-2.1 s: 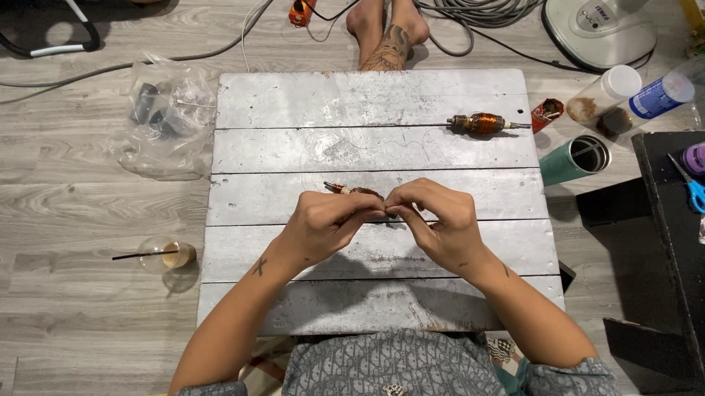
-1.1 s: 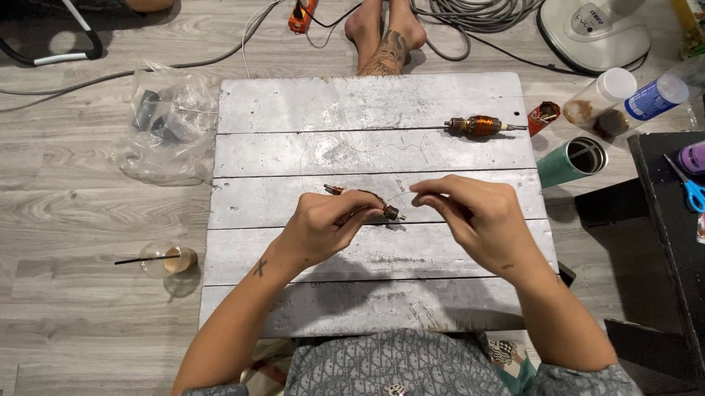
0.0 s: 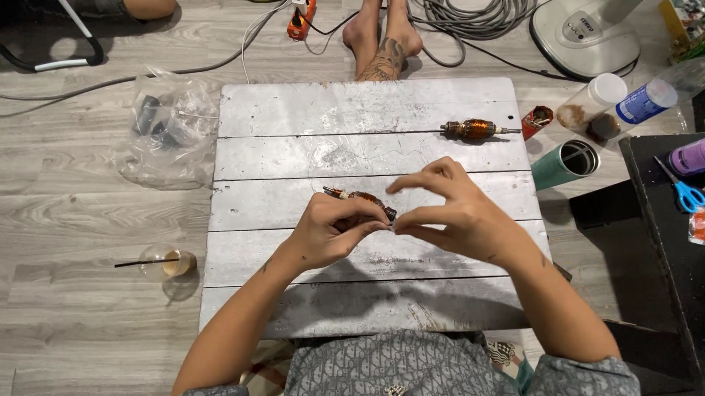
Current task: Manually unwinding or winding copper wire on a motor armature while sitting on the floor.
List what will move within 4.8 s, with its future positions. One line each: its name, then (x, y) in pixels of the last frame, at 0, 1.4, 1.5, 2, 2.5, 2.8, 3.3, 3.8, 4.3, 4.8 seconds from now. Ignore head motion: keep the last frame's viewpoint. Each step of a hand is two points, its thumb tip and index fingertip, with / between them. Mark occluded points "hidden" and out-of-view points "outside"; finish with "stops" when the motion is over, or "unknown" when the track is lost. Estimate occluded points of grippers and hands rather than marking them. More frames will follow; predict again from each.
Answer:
thin copper wire strand: (392, 227) (382, 220) (384, 219) (398, 220) (414, 226) (418, 225) (400, 221) (372, 218) (382, 238) (407, 237)
left hand: (385, 222)/(392, 220) (366, 221)/(381, 221) (368, 219)/(383, 217) (358, 216)/(368, 213) (358, 215)/(346, 215) (351, 206)/(341, 212) (333, 208)/(333, 215) (360, 214)/(356, 214) (347, 222)/(373, 226) (353, 202)/(378, 206)
right hand: (397, 222)/(394, 226) (381, 232)/(386, 237) (386, 229)/(389, 238) (433, 220)/(432, 231) (479, 230)/(468, 233) (491, 229)/(480, 230) (483, 250)/(469, 230) (398, 244)/(391, 190) (393, 238)/(396, 263) (431, 250)/(430, 273)

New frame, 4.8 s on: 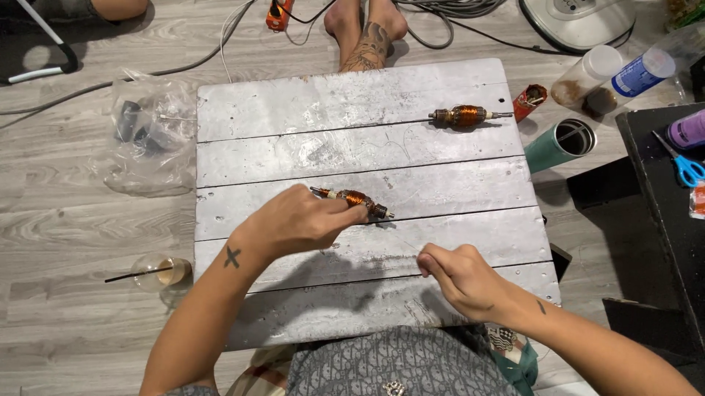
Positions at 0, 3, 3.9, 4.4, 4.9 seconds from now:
copper-wound motor armature: (354, 202) (347, 189) (355, 205) (349, 208) (345, 209)
thin copper wire strand: (397, 240) hidden (376, 192) (380, 199) (383, 199)
left hand: (339, 207)/(366, 208) (363, 207)/(364, 190) (370, 211)/(375, 207) (341, 186)/(371, 198) (339, 189)/(364, 201)
right hand: (422, 252)/(422, 276) (686, 158)/(673, 136) (390, 197)/(382, 190) (389, 208)/(399, 214) (398, 209)/(407, 216)

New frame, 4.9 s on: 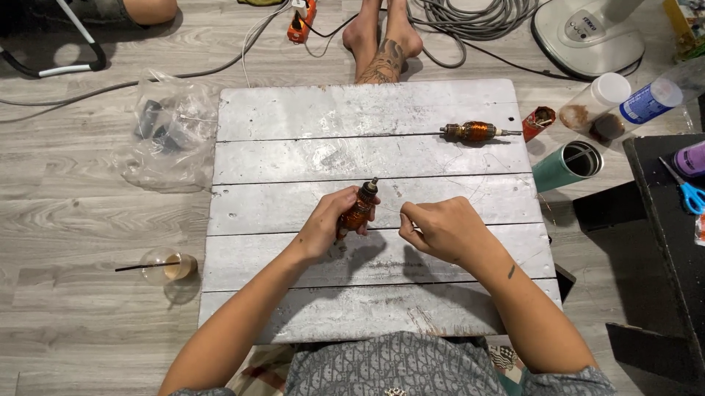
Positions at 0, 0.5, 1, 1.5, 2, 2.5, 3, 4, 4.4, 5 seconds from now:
copper-wound motor armature: (357, 213) (357, 216) (361, 220) (360, 227) (367, 230) (369, 221) (363, 220) (371, 233) (368, 232) (368, 225)
thin copper wire strand: (393, 206) (392, 209) (395, 212) (398, 213) (401, 221) (389, 221) (386, 226) (400, 228) stops
left hand: (352, 194)/(376, 207) (351, 191)/(374, 213) (360, 201)/(379, 217) (362, 205)/(379, 219) (370, 212)/(389, 229) (368, 227)/(386, 217) (358, 197)/(383, 214) (368, 216)/(392, 229) (365, 218)/(391, 227) (363, 208)/(389, 216)
right hand: (408, 216)/(416, 224) (408, 218)/(414, 224) (410, 217)/(415, 223) (413, 215)/(422, 222) (422, 222)/(415, 226) (392, 223)/(400, 239) (391, 227)/(409, 242) (409, 221)/(402, 237) (410, 220)/(414, 239) (410, 220)/(401, 227)

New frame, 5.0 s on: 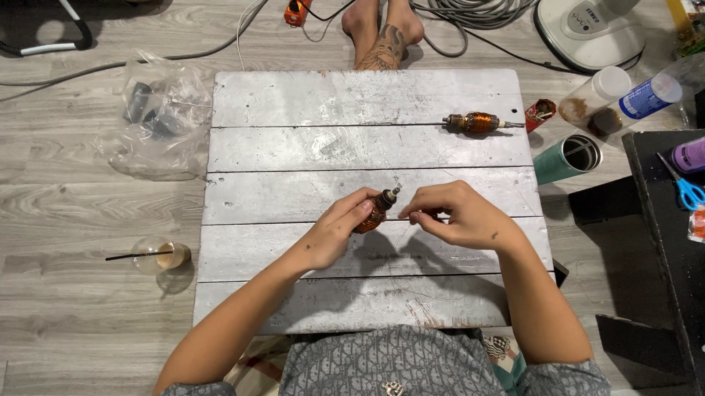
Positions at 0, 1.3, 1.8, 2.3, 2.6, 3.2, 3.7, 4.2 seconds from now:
copper-wound motor armature: (370, 217) (367, 211) (368, 214) (370, 213) (371, 215) (366, 220) (379, 247) (365, 213)
thin copper wire strand: (398, 219) (387, 201) (386, 214) (387, 223) (389, 213) (388, 219) (395, 223) (375, 222)
left hand: (366, 199)/(392, 208) (365, 194)/(386, 202) (363, 192)/(388, 203) (365, 200)/(388, 206) (364, 201)/(391, 207) (366, 202)/(383, 219) (381, 245)/(374, 261) (363, 205)/(368, 225)
right hand: (413, 213)/(405, 220) (400, 205)/(394, 203) (398, 211)/(392, 210) (392, 223)/(391, 228) (399, 213)/(393, 215) (392, 219)/(394, 222) (405, 213)/(409, 220) (385, 232)/(390, 236)

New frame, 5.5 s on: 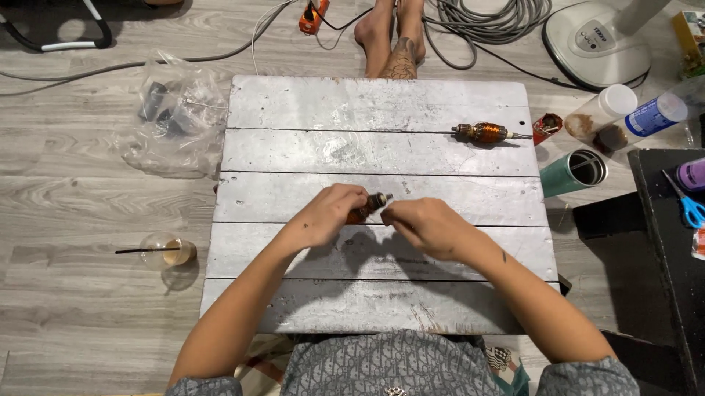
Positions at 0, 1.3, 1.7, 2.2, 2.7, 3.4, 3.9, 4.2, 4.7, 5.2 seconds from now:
copper-wound motor armature: (359, 210) (374, 235) (357, 221) (367, 227) (370, 235) (367, 223) (366, 216) (377, 227) (378, 226) (356, 202)
thin copper wire strand: (383, 211) (381, 215) (385, 224) (379, 217) (381, 215) (381, 213) (386, 229) (405, 221) (414, 199) (412, 197)
left hand: (361, 193)/(370, 216) (371, 241)/(372, 243) (366, 204)/(372, 227) (372, 214)/(377, 227) (369, 224)/(369, 250) (364, 214)/(361, 239) (376, 216)/(366, 234) (386, 231)/(372, 226) (389, 231)/(377, 221) (369, 201)/(362, 210)
right hand: (396, 219)/(391, 225) (394, 206)/(391, 215) (395, 229)/(391, 230) (392, 219)/(390, 226) (389, 207)/(378, 214) (398, 216)/(389, 221) (395, 234)/(391, 239) (408, 218)/(414, 217) (417, 196)/(421, 196) (418, 189)/(418, 204)

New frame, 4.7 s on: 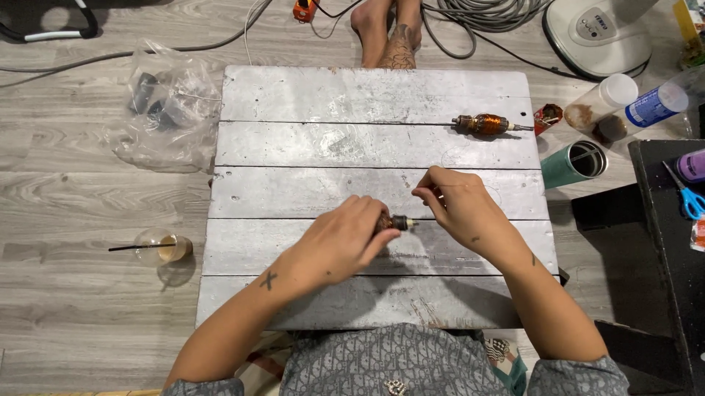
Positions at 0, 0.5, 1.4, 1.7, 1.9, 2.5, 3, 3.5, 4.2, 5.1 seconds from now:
copper-wound motor armature: (380, 222) (358, 197) (386, 234) (362, 198) (364, 203) (358, 189) (360, 190) (368, 187) (371, 188) (396, 184)
thin copper wire strand: (416, 194) (414, 192) (400, 205) (370, 200) (367, 220) (387, 189) (404, 164) (404, 164) (404, 164) (399, 207)
left hand: (391, 227)/(378, 216) (371, 197)/(363, 205) (402, 241)/(385, 246) (379, 189)/(371, 208) (380, 206)/(365, 223) (366, 184)/(372, 189) (365, 182)/(372, 187) (376, 179)/(379, 189) (378, 181)/(382, 191) (419, 191)/(405, 188)
right hand: (420, 191)/(423, 191) (421, 184)/(421, 199) (411, 196)/(400, 197) (396, 210)/(387, 205) (399, 236)/(381, 217) (557, 262)/(559, 235) (548, 263)/(554, 231) (551, 261)/(558, 231) (552, 258)/(563, 232) (433, 200)/(420, 214)

